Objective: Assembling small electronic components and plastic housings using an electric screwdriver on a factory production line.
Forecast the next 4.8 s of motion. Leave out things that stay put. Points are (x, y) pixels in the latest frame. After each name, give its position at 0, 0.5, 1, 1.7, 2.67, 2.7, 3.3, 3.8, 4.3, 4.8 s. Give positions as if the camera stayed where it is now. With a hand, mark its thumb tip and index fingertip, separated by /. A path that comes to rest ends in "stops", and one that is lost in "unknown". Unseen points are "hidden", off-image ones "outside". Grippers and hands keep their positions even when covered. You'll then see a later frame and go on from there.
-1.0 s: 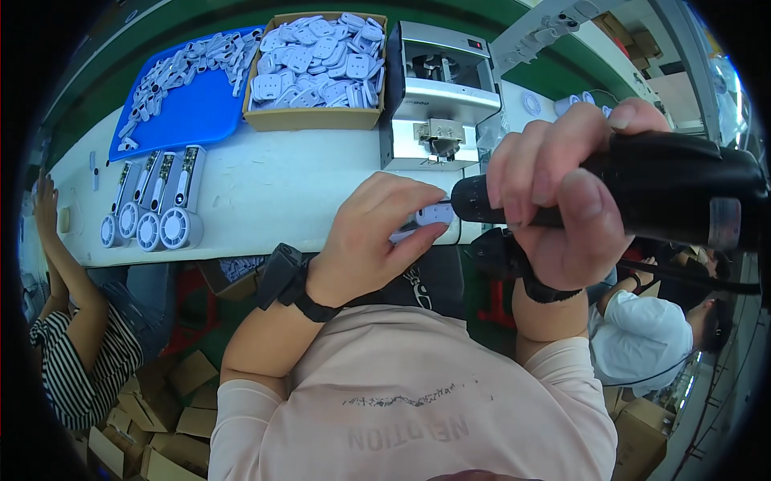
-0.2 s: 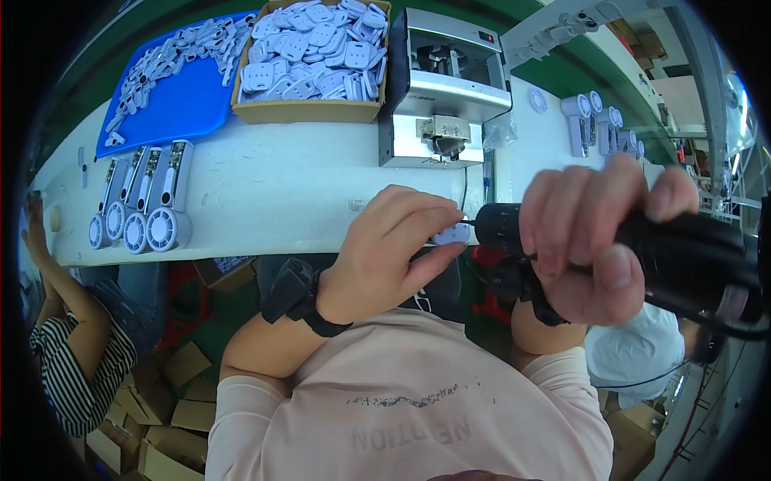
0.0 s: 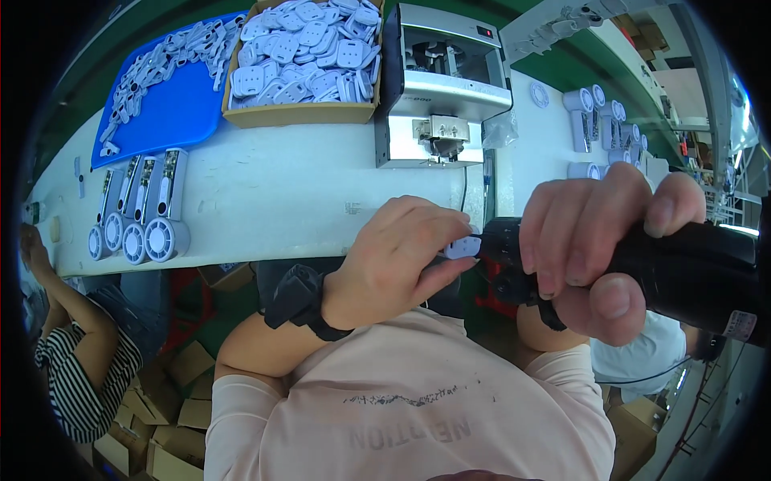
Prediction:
black electric screwdriver: (638, 265) (560, 115) (657, 295) (657, 254) (591, 230) (592, 234) (620, 246) (491, 205) (494, 205) (487, 220)
lavender handheld fan body: (455, 249) (421, 230) (428, 228) (420, 225) (195, 189) (202, 191) hidden hidden (194, 214) (194, 214)
lavender handheld fan body: (583, 173) (583, 173) hidden hidden (582, 193) (582, 195) (553, 213) (432, 216) (438, 216) (432, 228)
lavender plastic end cap: hidden hidden hidden hidden hidden hidden hidden (345, 53) (455, 210) (451, 229)
left hand: (459, 258)/(466, 224) (423, 245)/(432, 207) (429, 237)/(444, 207) (430, 233)/(443, 200) (193, 171)/(178, 144) (203, 166)/(187, 138) (330, 54)/(341, 37) (336, 61)/(344, 43) (434, 227)/(454, 199) (431, 243)/(451, 216)
right hand: (616, 312)/(675, 220) (475, 118)/(507, 76) (663, 297)/(709, 224) (567, 241)/(636, 162) (573, 226)/(591, 224) (575, 227)/(592, 225) (582, 232)/(609, 214) (449, 239)/(465, 190) (450, 235)/(464, 191) (440, 246)/(453, 207)

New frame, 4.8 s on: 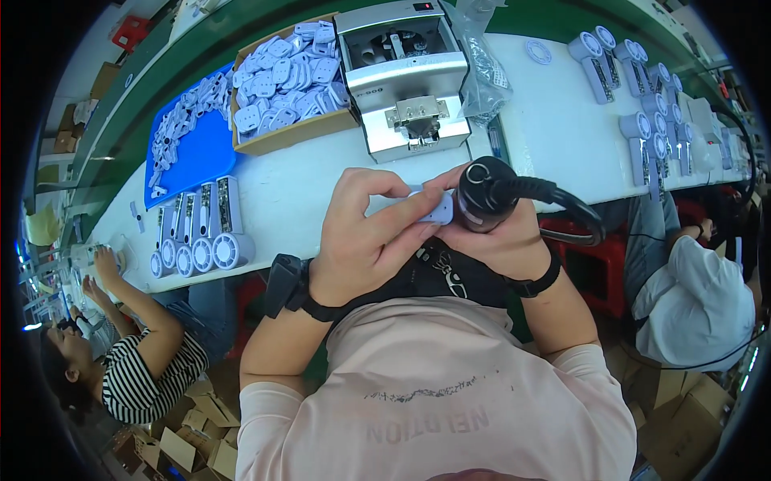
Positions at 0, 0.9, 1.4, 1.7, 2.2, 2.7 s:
black electric screwdriver: (485, 192) (460, 30) (553, 184) (513, 189) (482, 164) (540, 183)
lavender handheld fan body: (426, 210) (399, 215) (400, 221) (399, 220) (401, 212) (423, 235)
lavender plastic end cap: (437, 207) (416, 209) (418, 208) (418, 204) (418, 194) (435, 227)
left hand: (423, 224)/(429, 194) (422, 233)/(418, 205) (424, 223)/(417, 186) (425, 222)/(418, 184) (428, 213)/(422, 186) (440, 241)/(436, 210)
right hand: (441, 227)/(443, 185) (400, 70)/(417, 27) (481, 196)/outside (450, 178)/outside (393, 184)/(395, 44) (495, 216)/(521, 47)

